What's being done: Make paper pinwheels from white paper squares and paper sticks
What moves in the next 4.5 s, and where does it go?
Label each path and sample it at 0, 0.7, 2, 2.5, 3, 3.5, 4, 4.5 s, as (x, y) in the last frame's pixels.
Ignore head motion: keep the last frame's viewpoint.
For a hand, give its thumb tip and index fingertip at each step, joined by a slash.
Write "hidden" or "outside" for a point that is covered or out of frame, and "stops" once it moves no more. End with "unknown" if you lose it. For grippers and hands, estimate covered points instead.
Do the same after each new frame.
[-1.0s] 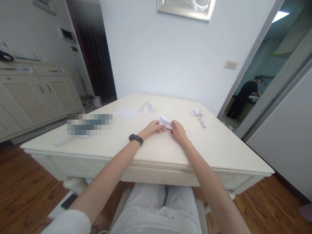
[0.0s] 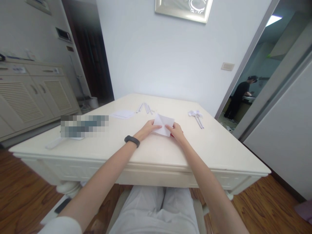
left hand: (162, 124)/(164, 124) (163, 125)/(165, 123) (161, 124)/(164, 121) (160, 122)/(163, 122) (160, 122)/(162, 122) (158, 118)/(164, 123) (161, 125)/(163, 122) (162, 126)/(164, 125)

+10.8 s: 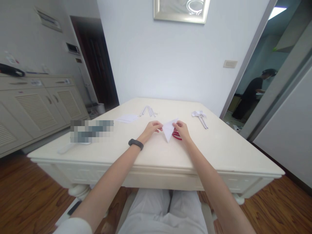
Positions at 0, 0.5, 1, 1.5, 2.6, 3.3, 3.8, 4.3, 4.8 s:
right hand: (172, 124)/(171, 122) (174, 122)/(174, 121) (176, 122)/(175, 121) (176, 122)/(175, 121) (178, 121)/(178, 120) (174, 123)/(173, 121) (171, 125)/(169, 123) unknown

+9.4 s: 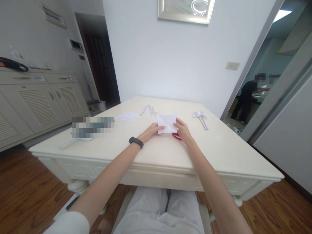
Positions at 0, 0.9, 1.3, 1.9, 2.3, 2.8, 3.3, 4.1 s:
right hand: (174, 122)/(172, 117) (169, 126)/(167, 125) (168, 128)/(166, 127) (173, 124)/(172, 122) (173, 123)/(172, 121) (170, 125)/(169, 123) (171, 125)/(170, 123) (173, 123)/(172, 121)

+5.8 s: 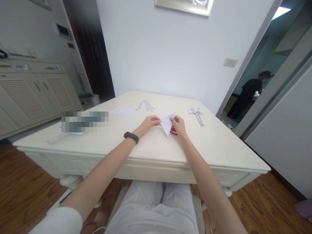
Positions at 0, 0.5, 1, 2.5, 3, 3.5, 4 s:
creased white paper square: (167, 124) (165, 117) (163, 114) (164, 116) (163, 115) (167, 120) (168, 126)
left hand: (160, 120)/(162, 119) (158, 118)/(159, 117) (156, 116)/(156, 115) (157, 117)/(158, 117) (157, 118)/(158, 117) (159, 120)/(160, 120) (161, 122)/(163, 122)

